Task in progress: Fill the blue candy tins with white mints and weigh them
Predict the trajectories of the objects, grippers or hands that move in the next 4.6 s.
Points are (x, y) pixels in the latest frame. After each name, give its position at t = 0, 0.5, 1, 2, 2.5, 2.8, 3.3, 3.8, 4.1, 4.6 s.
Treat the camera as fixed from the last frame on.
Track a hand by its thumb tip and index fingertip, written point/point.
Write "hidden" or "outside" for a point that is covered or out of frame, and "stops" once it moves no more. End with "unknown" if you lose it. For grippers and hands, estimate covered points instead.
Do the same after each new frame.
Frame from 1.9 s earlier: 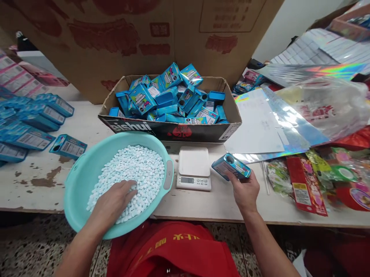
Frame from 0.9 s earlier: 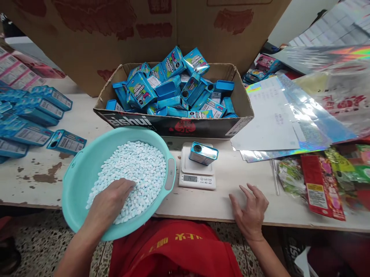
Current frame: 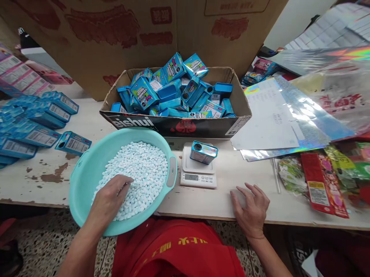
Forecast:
blue candy tin: (203, 152) (203, 152) (203, 150) (195, 147) (200, 153) stops
left hand: (130, 184)/(133, 183) (134, 186)/(137, 181) (136, 175)/(139, 172) (135, 175)/(138, 166) (155, 188)/(158, 179) (156, 188)/(158, 179) (157, 187)/(158, 178) (162, 200)/(159, 187) (150, 208)/(159, 196) (124, 223)/(144, 215)
right hand: (234, 192)/(237, 187) (235, 191)/(239, 185) (194, 153)/(203, 144) (184, 153)/(194, 140) (208, 155)/(215, 143) (232, 186)/(242, 174) (224, 195)/(234, 185) (223, 194)/(230, 186) stops

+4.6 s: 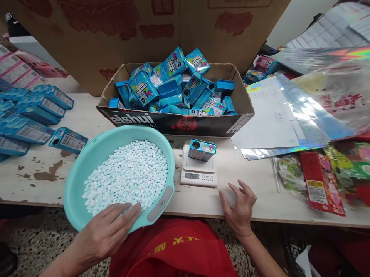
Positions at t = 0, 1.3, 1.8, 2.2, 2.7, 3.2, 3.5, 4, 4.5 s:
left hand: (123, 223)/(143, 214) (120, 191)/(125, 176) (130, 195)/(129, 194) (131, 168)/(128, 175) (157, 161)/(157, 162) (192, 143)/(198, 145) (195, 141)/(203, 143) (160, 143)/(159, 146) (142, 174)/(142, 176)

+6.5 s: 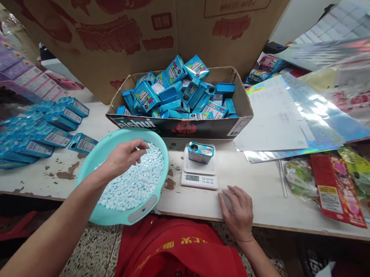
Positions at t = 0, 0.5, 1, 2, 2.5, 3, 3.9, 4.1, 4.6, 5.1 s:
blue candy tin: (201, 152) (201, 152) (201, 152) (202, 155) (12, 156) (56, 158) (58, 161) stops
blue candy tin: hidden hidden hidden hidden hidden hidden (177, 147) (144, 156) (128, 166) (126, 168)
left hand: (148, 151)/(148, 152) (140, 161)/(140, 162) (153, 155)/(154, 152) (196, 159)/(197, 151) (15, 154)/outside (61, 155)/(48, 158) (145, 178)/(138, 170) (149, 180)/(148, 174) (90, 152)/(92, 155) (91, 145)/(94, 149)

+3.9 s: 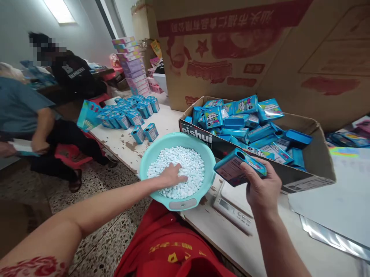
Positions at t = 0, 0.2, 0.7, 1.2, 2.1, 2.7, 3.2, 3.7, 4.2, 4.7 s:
blue candy tin: (238, 168) (208, 161) (186, 161) (184, 162) (185, 166) (185, 164) (189, 163) (208, 162) (190, 162) (178, 168)
handful of white mints: hidden hidden (171, 152) (175, 150) (176, 155) (180, 157) hidden hidden hidden hidden
handful of white mints: hidden hidden hidden hidden hidden hidden hidden hidden (167, 163) (171, 153)
left hand: (187, 177)/(180, 168) (190, 181)/(189, 175) (175, 141)/(170, 142) (178, 136)/(173, 139) (182, 136)/(177, 142) (183, 138)/(182, 145) (175, 134)/(176, 140) unknown
right hand: (240, 162)/(248, 159) (208, 157)/(215, 151) (182, 164)/(185, 158) (177, 166)/(181, 158) (177, 168)/(183, 160) (178, 167)/(181, 159) (184, 166)/(190, 158) (201, 162)/(210, 153) (184, 164)/(190, 157) (175, 169)/(178, 162)

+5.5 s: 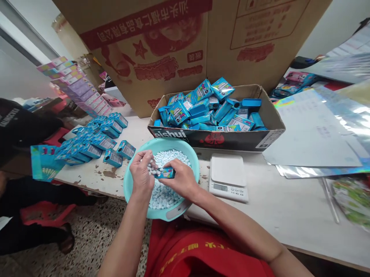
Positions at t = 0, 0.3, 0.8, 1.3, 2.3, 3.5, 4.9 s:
blue candy tin: (165, 173) (164, 175) (166, 173) (170, 171) (227, 158) (228, 158) (229, 163)
blue candy tin: hidden hidden hidden hidden hidden (290, 168) (282, 186)
left hand: (153, 151)/(149, 154) (154, 147)/(150, 152) (154, 148)/(149, 151) (164, 166)/(167, 164) (177, 191)/(171, 182) (174, 188)/(174, 186) (221, 164)/(222, 156)
right hand: (160, 180)/(161, 170) (160, 179)/(162, 169) (162, 179)/(164, 168) (165, 174)/(166, 168) (224, 157)/(230, 149) (290, 168)/(299, 160) (277, 182)/(284, 177)

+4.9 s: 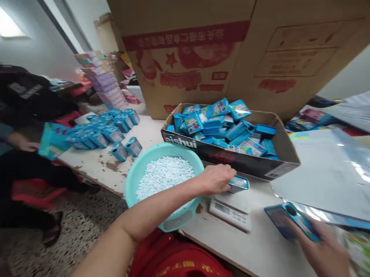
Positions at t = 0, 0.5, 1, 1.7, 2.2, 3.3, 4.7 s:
blue candy tin: (237, 184) (125, 145) (128, 157) stops
blue candy tin: (291, 222) hidden hidden (178, 171) (170, 174) (175, 176) (176, 175)
handful of white mints: hidden hidden hidden (157, 181) (159, 164) (168, 168) hidden
left hand: (229, 183)/(230, 175) (129, 145)/(121, 140) (159, 165)/(157, 159) (166, 177)/(164, 175) (159, 149)/(156, 156) (168, 150)/(170, 156) (161, 165)/(156, 162)

